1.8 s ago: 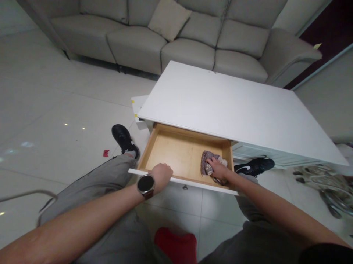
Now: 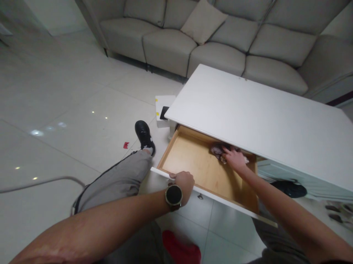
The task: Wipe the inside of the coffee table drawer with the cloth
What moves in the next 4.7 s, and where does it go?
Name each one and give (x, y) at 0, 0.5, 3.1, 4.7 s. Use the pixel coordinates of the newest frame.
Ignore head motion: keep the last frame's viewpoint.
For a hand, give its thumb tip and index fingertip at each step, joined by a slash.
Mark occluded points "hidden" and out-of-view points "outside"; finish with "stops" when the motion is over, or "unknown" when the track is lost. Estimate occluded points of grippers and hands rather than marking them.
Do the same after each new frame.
purple and cream patterned cloth: (224, 153) (199, 144) (200, 181) (222, 166)
left hand: (183, 183)/(185, 183) (183, 183)/(184, 183) (183, 159)/(172, 161) (223, 159)/(222, 155)
right hand: (226, 156)/(221, 158) (204, 150)/(197, 144) (200, 186)/(193, 182) (231, 173)/(236, 160)

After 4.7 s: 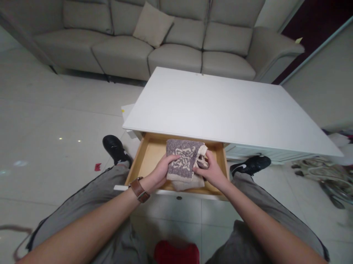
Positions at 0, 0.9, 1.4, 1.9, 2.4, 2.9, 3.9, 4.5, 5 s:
purple and cream patterned cloth: (185, 163) (188, 163) (192, 164) (195, 163) (195, 161) (187, 155) (203, 155) (171, 150) (155, 165)
left hand: (180, 156)/(183, 153) (183, 159)/(180, 148) (188, 171)/(180, 148) (186, 162)/(188, 163) (201, 185)/(203, 167) (178, 161)/(185, 149) (213, 173)/(212, 152) (178, 160)/(173, 144) (150, 172)/(152, 164)
right hand: (194, 167)/(198, 153) (204, 157)/(212, 151) (203, 159)/(209, 152) (204, 159)/(210, 152) (203, 161)/(209, 156) (199, 162)/(201, 158) (197, 195)/(191, 196) stops

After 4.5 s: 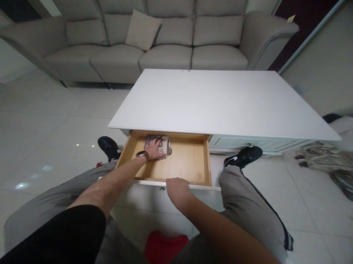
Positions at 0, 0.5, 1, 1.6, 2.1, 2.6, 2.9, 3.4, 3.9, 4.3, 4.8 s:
purple and cream patterned cloth: (158, 146) (143, 161) (145, 158) (171, 163) (193, 166) (146, 153) (153, 153) (194, 152) (166, 144) (142, 142) (165, 139)
left hand: (165, 155)/(161, 140) (138, 167)/(140, 159) (144, 164)/(143, 158) (172, 172)/(174, 161) (190, 176)/(198, 162) (147, 163)/(148, 148) (155, 163)/(157, 150) (200, 161)/(202, 148) (173, 152)/(166, 140) (146, 143)/(142, 141) (166, 136)/(165, 134)

